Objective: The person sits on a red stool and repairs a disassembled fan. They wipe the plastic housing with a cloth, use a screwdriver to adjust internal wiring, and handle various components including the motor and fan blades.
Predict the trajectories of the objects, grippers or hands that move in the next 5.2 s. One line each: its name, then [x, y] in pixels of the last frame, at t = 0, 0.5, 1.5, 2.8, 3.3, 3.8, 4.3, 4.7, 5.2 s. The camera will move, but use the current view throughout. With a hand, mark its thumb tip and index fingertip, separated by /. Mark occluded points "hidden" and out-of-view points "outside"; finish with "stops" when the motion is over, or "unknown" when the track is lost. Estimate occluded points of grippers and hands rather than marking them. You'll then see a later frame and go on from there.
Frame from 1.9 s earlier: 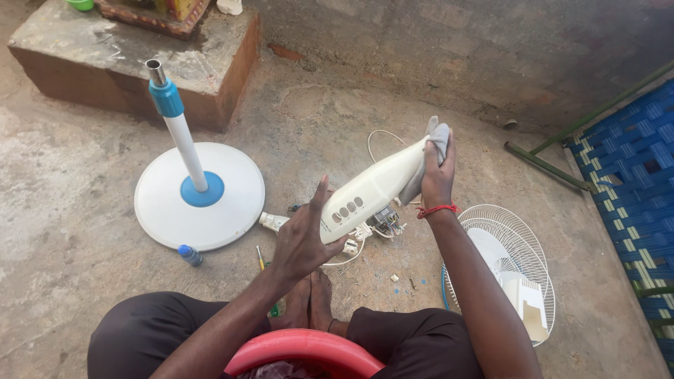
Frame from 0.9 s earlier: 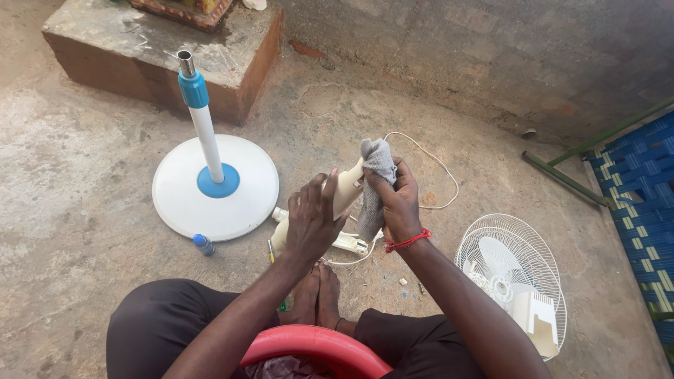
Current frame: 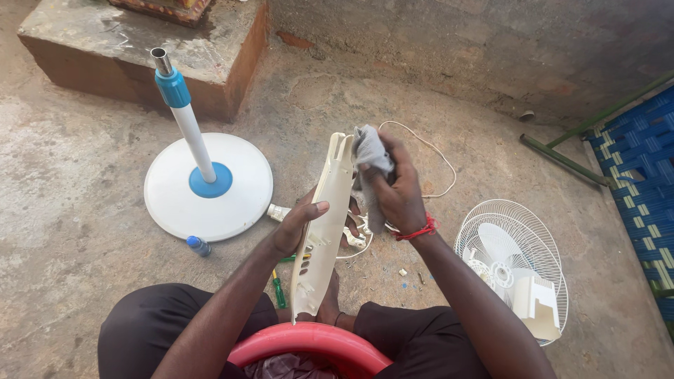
cream plastic housing cover with button holes: [324, 226] [331, 231] [328, 248] [313, 242] [316, 247] [322, 224] [323, 229] [304, 204] [288, 207]
grey cloth: [371, 163] [384, 163] [354, 168] [346, 181] [359, 177] [381, 173] [365, 191] [305, 198] [306, 215]
left hand: [324, 208]/[347, 182] [344, 218]/[350, 185] [328, 194]/[353, 201] [309, 179]/[336, 193] [331, 194]/[341, 198] [337, 197]/[341, 179] [340, 199]/[344, 185] [276, 164]/[310, 153] [249, 168]/[289, 146]
right hand: [365, 167]/[369, 140] [370, 162]/[370, 155] [342, 183]/[350, 154] [346, 194]/[342, 176] [350, 188]/[353, 166] [380, 158]/[372, 150] [358, 177]/[354, 175] [318, 216]/[310, 187] [311, 232]/[311, 211]

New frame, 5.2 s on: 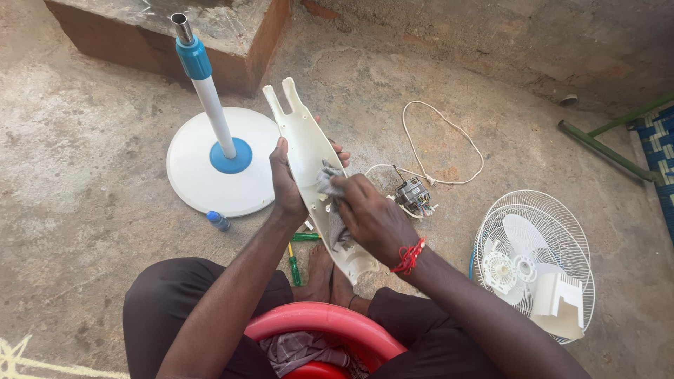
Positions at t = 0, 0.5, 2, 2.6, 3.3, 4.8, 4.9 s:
cream plastic housing cover with button holes: [314, 181] [322, 181] [322, 189] [360, 155] [301, 162] [326, 169] [328, 172]
grey cloth: [332, 189] [331, 224] [349, 210] [359, 186] [411, 208] [325, 200] [343, 195]
left hand: [277, 139]/[317, 118] [294, 141]/[333, 145] [291, 140]/[333, 146] [336, 159]/[341, 154] [313, 189]/[285, 159] [315, 190]/[323, 196] [327, 186]/[323, 188]
right hand: [336, 207]/[336, 186] [335, 226]/[334, 205] [345, 202]/[369, 200] [356, 179]/[362, 176] [418, 214]/[406, 205] [328, 208]/[326, 194] [347, 202]/[346, 192]

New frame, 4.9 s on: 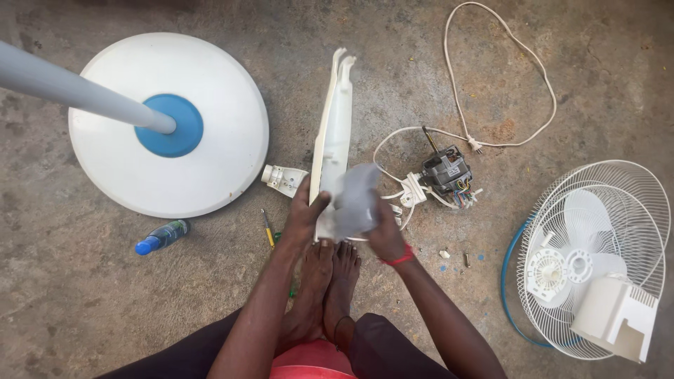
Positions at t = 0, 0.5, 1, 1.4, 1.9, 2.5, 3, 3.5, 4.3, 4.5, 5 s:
cream plastic housing cover with button holes: [332, 147] [352, 97] [392, 194] [408, 151] [355, 126] [340, 127] stops
grey cloth: [354, 202] [403, 269] [398, 275] stops
cream plastic housing half with wiring: [300, 185] [300, 185] [300, 185] [339, 207] [337, 205] [323, 202] [325, 200] [326, 203] stops
green-handled screwdriver with long yellow shaft: [272, 241] [272, 241] [272, 241] [272, 241] [272, 241] [272, 241] [272, 241] [272, 241] [272, 241] [278, 267] [261, 239]
left hand: [329, 192]/[323, 173] [308, 149]/[310, 124] [374, 186]/[384, 168] [318, 184]/[301, 158] [298, 210]/[294, 176] [299, 219]/[294, 180] [298, 216]/[296, 177] [298, 218]/[293, 178] [286, 237]/[285, 221] [289, 265]/[261, 260] [262, 254]/[254, 248]
right hand: [359, 210]/[358, 185] [419, 277]/[418, 265] [409, 200]/[407, 188] [439, 161]/[439, 154] [394, 127]/[387, 115] [351, 215]/[352, 202] [351, 214]/[352, 203] [353, 213]/[352, 203] [377, 251]/[379, 245] [369, 234]/[369, 227] [348, 230]/[352, 208]

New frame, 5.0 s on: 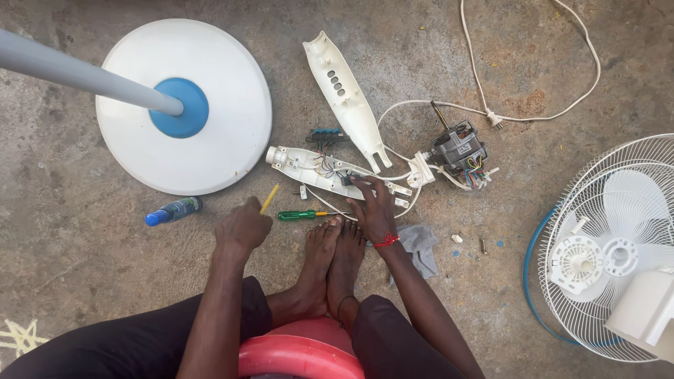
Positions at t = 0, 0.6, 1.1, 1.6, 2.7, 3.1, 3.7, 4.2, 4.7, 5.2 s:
cream plastic housing half with wiring: [333, 174] [347, 180] [350, 180] [351, 179] [317, 164] [331, 165] [331, 164] [324, 165] stops
left hand: [263, 220]/[257, 214] [337, 168]/[335, 157] [339, 174]/[334, 163] [338, 176]/[336, 162] [366, 171]/[360, 170] [378, 181]/[379, 174] [373, 183]/[370, 176] [362, 179]/[356, 178] [366, 171]/[363, 166] [363, 182]/[366, 165]
right hand: [350, 200]/[353, 178] [353, 198]/[351, 177] [351, 197]/[352, 180] [352, 197]/[351, 180] [357, 194]/[357, 182] [364, 194]/[362, 183] stops

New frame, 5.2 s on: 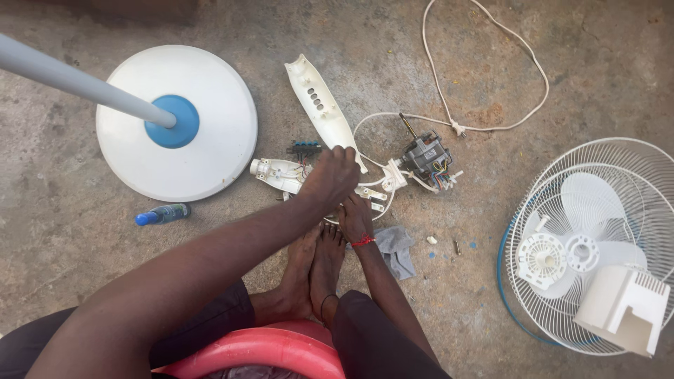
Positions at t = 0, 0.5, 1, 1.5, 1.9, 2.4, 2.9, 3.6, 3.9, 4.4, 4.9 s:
green-handled screwdriver with long yellow shaft: hidden hidden hidden [332, 161] [327, 147] [330, 150] [330, 157] [331, 154] [330, 162] [323, 156] [332, 159]
left hand: [332, 186]/[333, 170] [341, 191]/[351, 169] [357, 184]/[336, 177] [341, 171]/[336, 157] [330, 154]/[341, 134] [331, 158]/[342, 129] [346, 170]/[340, 132] [334, 166]/[345, 135] [346, 176]/[330, 149] [337, 168]/[326, 149] [340, 174]/[331, 152]
right hand: [339, 207]/[337, 196] [339, 206]/[337, 193] [336, 208]/[338, 193] [331, 171]/[337, 162] [326, 171]/[331, 154] [332, 167]/[340, 148] [335, 173]/[335, 164] [337, 178]/[337, 173] [334, 184]/[337, 176] [333, 190]/[331, 181] [334, 179]/[334, 172]

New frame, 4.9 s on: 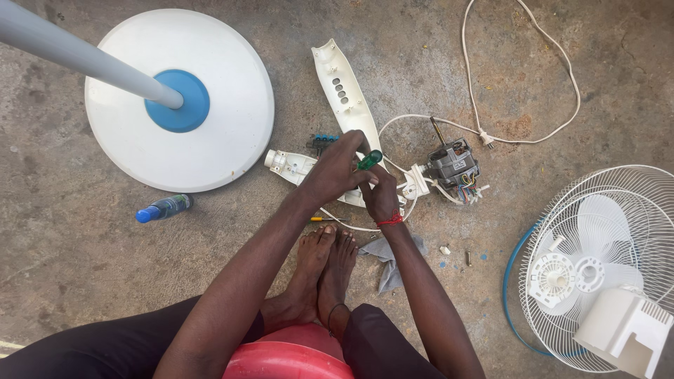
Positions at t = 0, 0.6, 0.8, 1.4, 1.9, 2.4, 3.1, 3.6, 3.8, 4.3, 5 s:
cream plastic housing half with wiring: [331, 180] [331, 183] [331, 186] [317, 183] [316, 182] [315, 180] [322, 185] [322, 189] [321, 189] [314, 187] [334, 192]
green-handled screwdriver with long yellow shaft: [369, 162] [350, 153] [327, 143] [283, 163] [277, 157] [270, 134] [284, 143] stops
left hand: [375, 179]/[368, 155] [367, 166]/[351, 154] [351, 154]/[333, 144] [296, 168]/[287, 153] [288, 163]/[280, 155] [280, 144]/[276, 134] [293, 150]/[291, 140] [294, 154]/[291, 147] [298, 154]/[291, 140] [289, 145]/[286, 132] [295, 150]/[290, 138]
right hand: [358, 178]/[359, 171] [353, 176]/[352, 172] [343, 179]/[350, 176] [347, 175]/[349, 171] [346, 166]/[347, 161] [350, 169]/[350, 165] [351, 195]/[344, 186] [357, 201]/[350, 189] [354, 203]/[351, 188] [331, 203]/[340, 181] [303, 207]/[297, 183]

